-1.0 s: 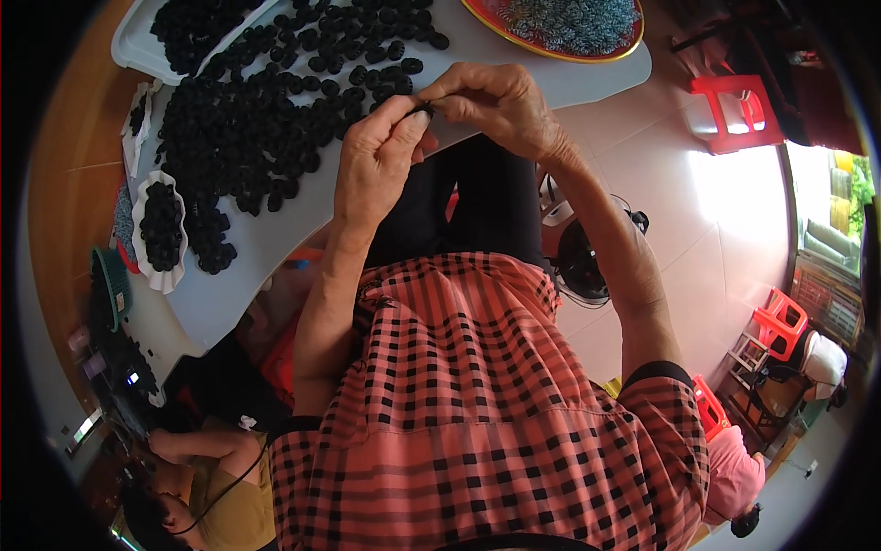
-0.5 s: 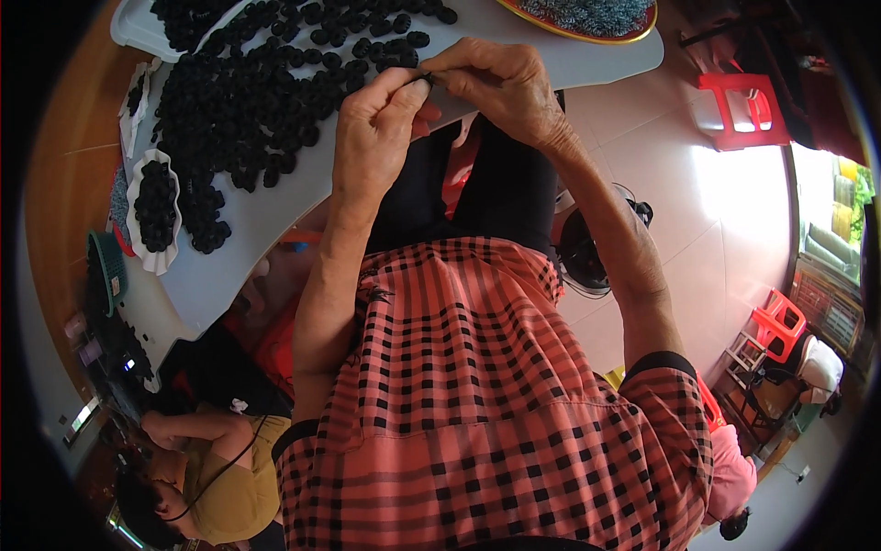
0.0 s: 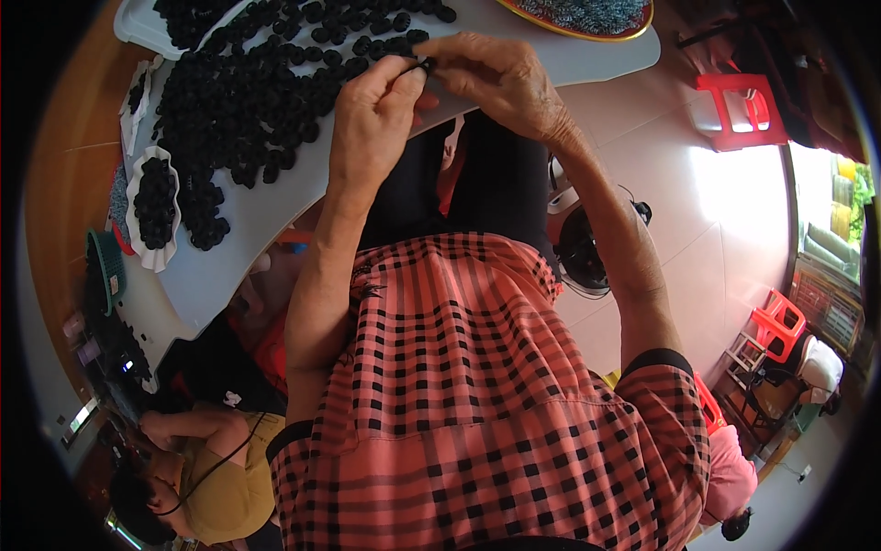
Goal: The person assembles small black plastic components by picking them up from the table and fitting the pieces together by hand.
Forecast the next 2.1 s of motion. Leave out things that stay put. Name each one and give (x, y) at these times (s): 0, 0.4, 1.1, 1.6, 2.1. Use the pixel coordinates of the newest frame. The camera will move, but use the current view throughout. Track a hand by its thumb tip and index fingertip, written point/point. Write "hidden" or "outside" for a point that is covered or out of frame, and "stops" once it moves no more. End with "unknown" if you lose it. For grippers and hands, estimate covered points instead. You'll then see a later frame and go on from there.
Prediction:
small black plastic component: (427, 65) (436, 73) (443, 81) (427, 70) hidden
left hand: (418, 71)/(425, 73) (422, 73)/(430, 80) (428, 73)/(450, 100) (403, 74)/(437, 103) (392, 112)/(414, 123)
right hand: (443, 81)/(426, 58) (423, 100)/(422, 56) (436, 107)/(433, 59) (423, 97)/(419, 54) outside

